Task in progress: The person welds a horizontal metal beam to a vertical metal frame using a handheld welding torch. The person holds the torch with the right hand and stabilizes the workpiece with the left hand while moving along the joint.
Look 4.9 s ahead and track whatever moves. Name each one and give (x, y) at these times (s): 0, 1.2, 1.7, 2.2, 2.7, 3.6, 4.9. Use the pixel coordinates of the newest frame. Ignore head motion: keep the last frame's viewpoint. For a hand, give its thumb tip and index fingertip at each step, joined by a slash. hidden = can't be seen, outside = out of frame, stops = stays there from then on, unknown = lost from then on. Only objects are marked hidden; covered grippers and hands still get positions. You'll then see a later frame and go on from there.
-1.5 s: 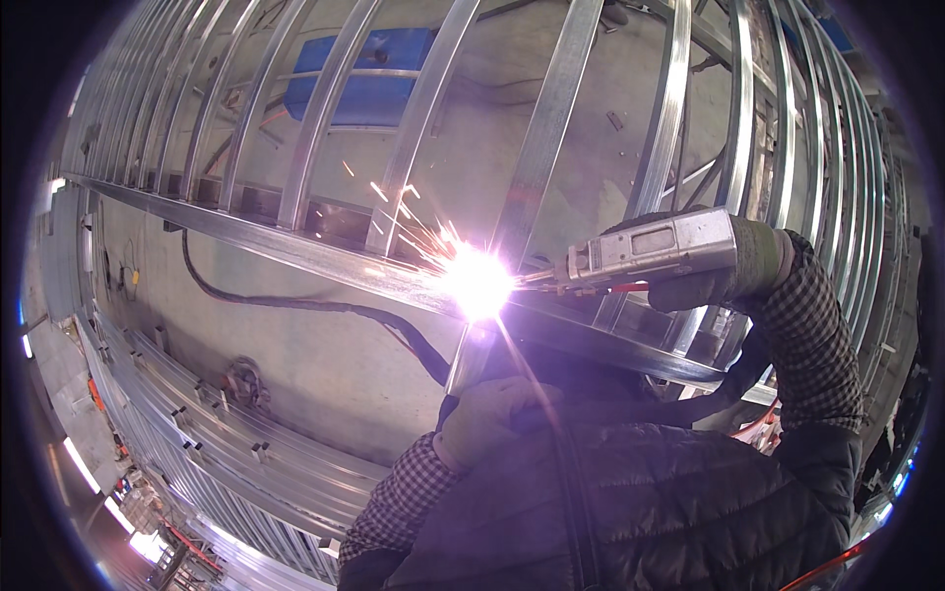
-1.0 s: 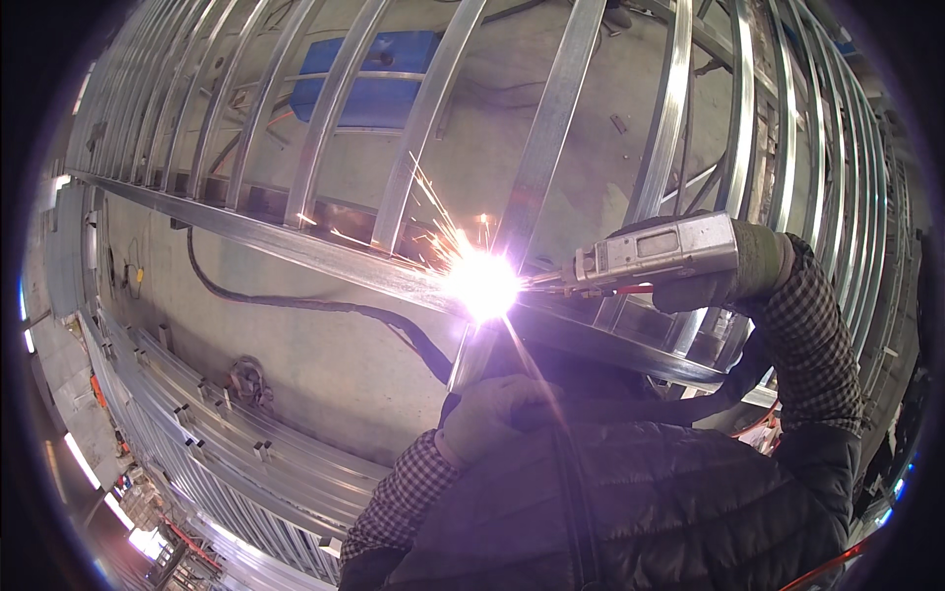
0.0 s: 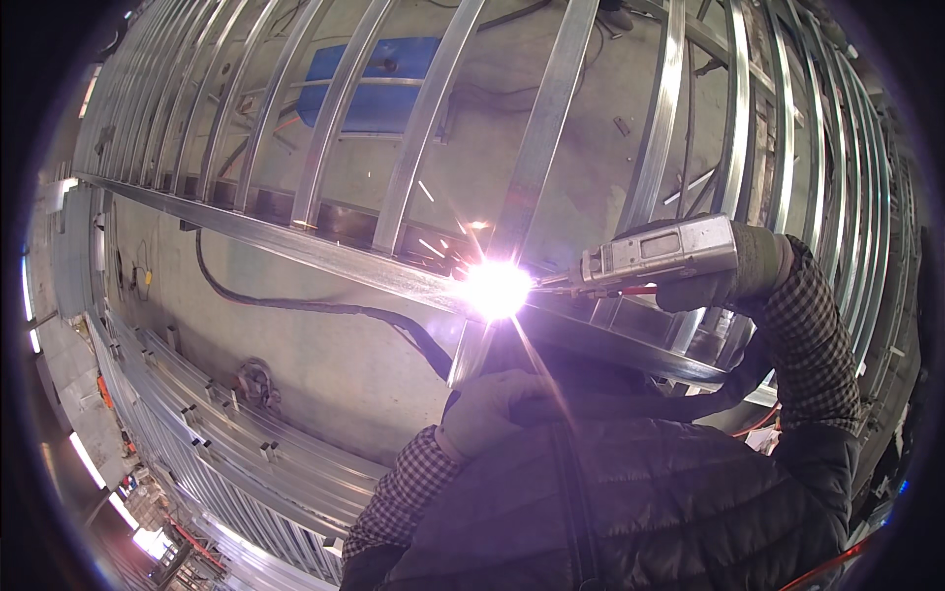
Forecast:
silver handheld welding torch: (650, 257) (718, 302) (713, 299) (708, 296) (708, 291) (708, 288) (629, 331)
black sleeved welding cable: (591, 408) (629, 403) (635, 393) (633, 388) (634, 381) (633, 376) (567, 427)
left hand: (549, 428)/(555, 389) (601, 418)/(612, 377) (609, 409)/(616, 369) (603, 395)/(598, 375) (599, 389)/(593, 372) (599, 379)/(595, 349) (544, 444)/(556, 400)
right hand: (664, 307)/(625, 262) (725, 342)/(699, 297) (721, 345)/(694, 301) (718, 341)/(690, 297) (716, 333)/(689, 292) (716, 330)/(691, 291) (634, 372)/(612, 301)

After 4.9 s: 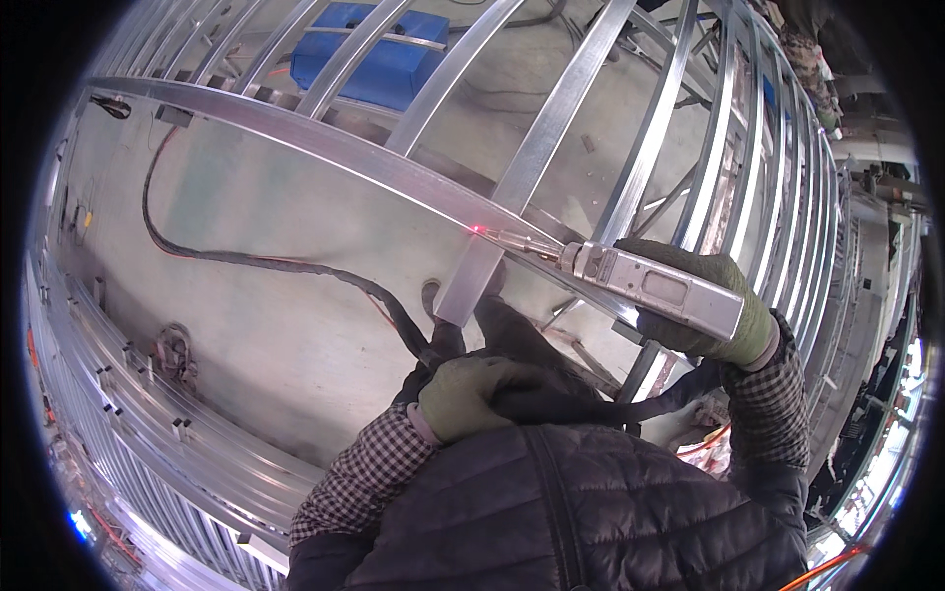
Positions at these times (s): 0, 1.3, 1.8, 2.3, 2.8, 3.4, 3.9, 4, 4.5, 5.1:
black sleeved welding cable: (549, 405) (554, 401) (560, 394) (562, 395) (565, 393) (569, 391) (569, 389) (569, 389) (557, 398) (557, 399)
left hand: (523, 425)/(538, 375) (528, 419)/(542, 374) (528, 410)/(547, 369) (523, 408)/(541, 369) (528, 409)/(546, 367) (527, 404)/(547, 364) (533, 401)/(549, 361) (534, 400)/(549, 362) (525, 413)/(544, 372) (524, 415)/(543, 373)
right hand: (646, 328)/(631, 253) (636, 319)/(625, 256) (638, 314)/(623, 253) (644, 318)/(627, 261) (644, 322)/(631, 261) (647, 319)/(634, 262) (647, 318)/(636, 257) (648, 319)/(636, 259) (658, 310)/(643, 264) (651, 304)/(630, 248)

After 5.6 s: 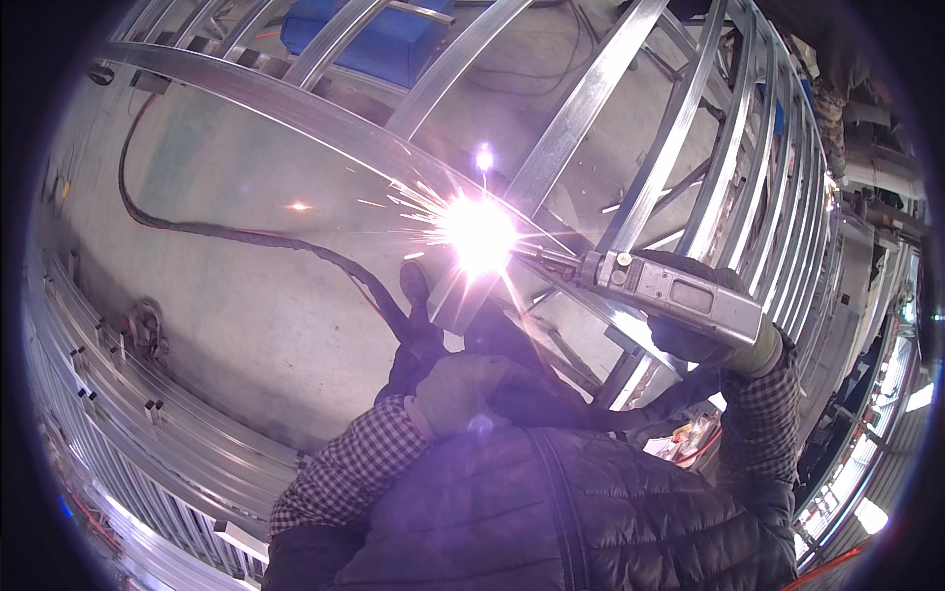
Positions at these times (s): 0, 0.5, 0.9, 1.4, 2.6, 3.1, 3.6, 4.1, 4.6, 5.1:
silver handheld welding torch: (666, 293) (669, 293) (671, 296) (673, 300) (672, 310) (677, 312) (731, 346) (734, 346) (728, 351) (732, 337)
black sleeved welding cable: (546, 409) (550, 409) (550, 410) (550, 411) (550, 413) (551, 414) (554, 430) (630, 416) (657, 418) (654, 412)
left hand: (513, 426)/(535, 379) (515, 425)/(533, 377) (511, 419)/(533, 377) (509, 421)/(534, 379) (511, 418)/(533, 384) (519, 417)/(537, 382) (516, 433)/(544, 398) (600, 419)/(621, 392) (632, 419)/(646, 396) (634, 411)/(645, 391)
right hand: (704, 268)/(642, 298) (675, 272)/(627, 295) (677, 269)/(631, 292) (689, 267)/(639, 306) (676, 288)/(632, 310) (694, 339)/(653, 288) (714, 383)/(717, 347) (727, 373)/(725, 329) (726, 377)/(720, 342) (730, 371)/(721, 332)

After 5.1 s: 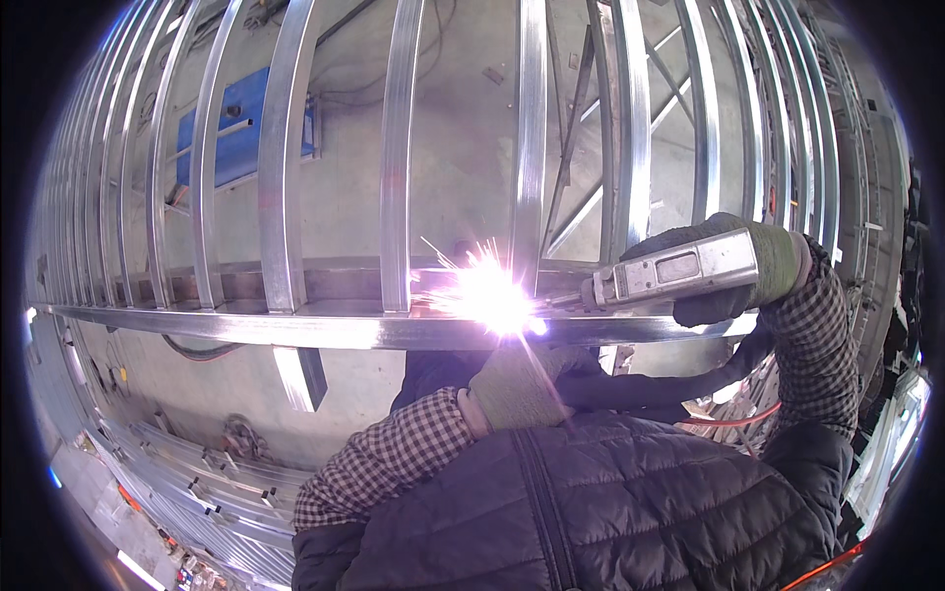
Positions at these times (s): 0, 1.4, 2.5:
silver handheld welding torch: (664, 272) (675, 271) (725, 285)
left hand: (578, 399)/(589, 369) (567, 390)/(535, 392) (567, 410)/(583, 372)
right hand: (681, 323)/(637, 274) (689, 320)/(650, 277) (728, 326)/(708, 280)

